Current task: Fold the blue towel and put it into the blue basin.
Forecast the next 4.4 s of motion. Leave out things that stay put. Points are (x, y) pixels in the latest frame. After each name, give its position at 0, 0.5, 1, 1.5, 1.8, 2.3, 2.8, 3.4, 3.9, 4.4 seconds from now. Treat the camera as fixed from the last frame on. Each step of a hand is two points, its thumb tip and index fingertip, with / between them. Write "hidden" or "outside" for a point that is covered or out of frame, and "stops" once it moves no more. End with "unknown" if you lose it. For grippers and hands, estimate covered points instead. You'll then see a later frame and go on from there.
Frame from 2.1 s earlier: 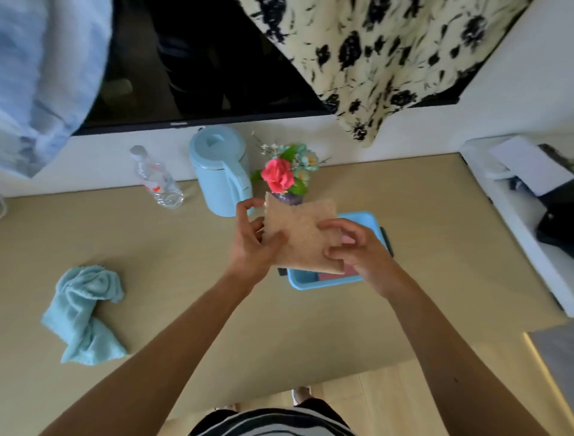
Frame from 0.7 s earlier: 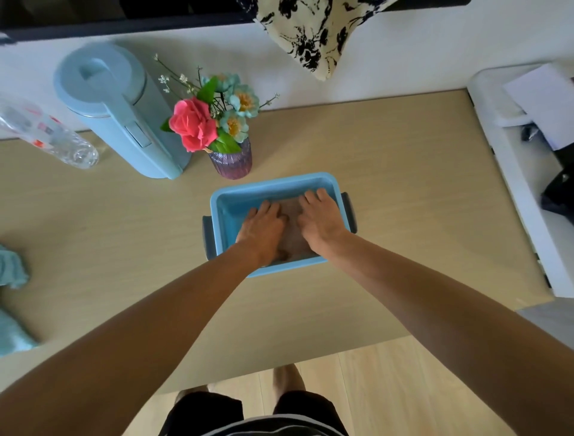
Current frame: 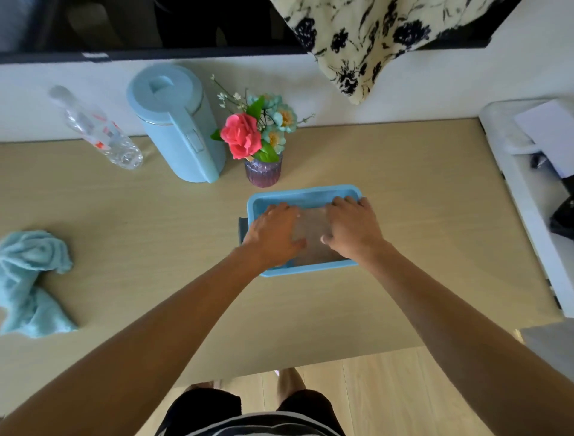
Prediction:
light blue towel: (27, 283) (27, 283) (27, 283) (40, 278) (23, 288) (56, 300) (74, 281) (64, 235) (63, 211) (136, 297)
left hand: (306, 241)/(299, 214) (127, 261)/(115, 233) (58, 306)/(38, 286) (26, 293)/(31, 264) (22, 286)/(26, 269) (7, 276)/(2, 273) (34, 282)/(15, 276) outside outside (46, 325)/(52, 323)
right hand: (323, 232)/(327, 212) (172, 247)/(184, 206) (54, 303)/(61, 257) (85, 303)/(89, 259) (82, 305)/(86, 261) outside (62, 223)/(40, 250) (117, 186)/(115, 188) (125, 195)/(127, 195) (184, 305)/(186, 299)

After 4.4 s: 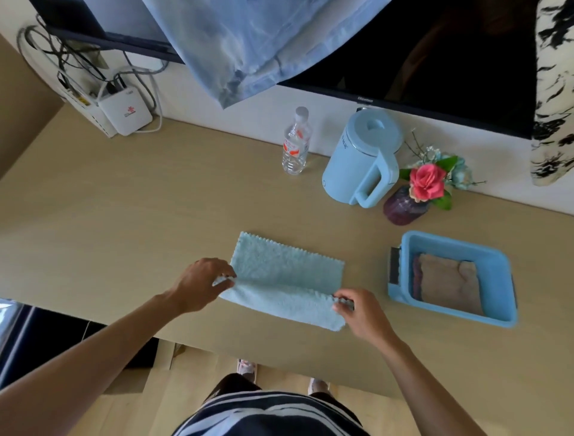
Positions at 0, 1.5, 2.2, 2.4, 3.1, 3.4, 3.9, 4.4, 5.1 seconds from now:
light blue towel: (285, 281) (289, 280) (286, 276) (287, 273) (283, 279) (283, 279) (284, 281) (285, 283) (370, 245)
left hand: (233, 279)/(235, 278) (267, 275)/(283, 251) (243, 323)/(269, 303) (264, 313)/(260, 305) (263, 278)/(259, 277) (260, 276)/(253, 252) (276, 298)/(278, 266) (277, 280)/(276, 258) (369, 248)/(371, 233)
right hand: (333, 304)/(331, 299) (290, 338)/(294, 305) (291, 315)/(293, 313) (295, 300)/(301, 308) (308, 268)/(317, 277) (306, 266)/(310, 268) (291, 304)/(293, 286) (307, 304)/(311, 280) (386, 256)/(403, 241)

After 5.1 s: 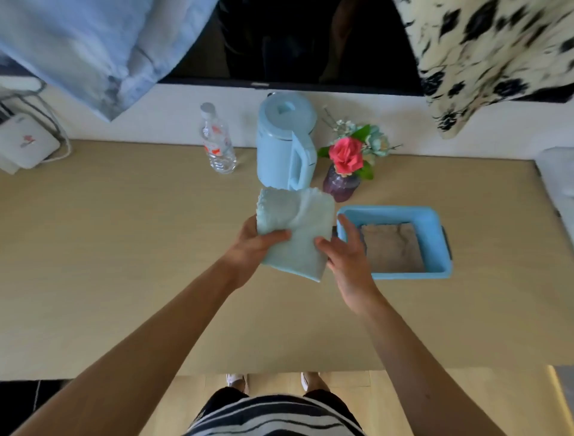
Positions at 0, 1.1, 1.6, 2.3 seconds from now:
light blue towel: (295, 231) (392, 246) stops
left hand: (290, 235)/(293, 219) (388, 266)/(380, 234) (398, 268)/(389, 238) (391, 253)/(381, 224)
right hand: (314, 238)/(332, 219) (418, 246)/(409, 233) (412, 250)/(404, 231) (401, 243)/(403, 222)

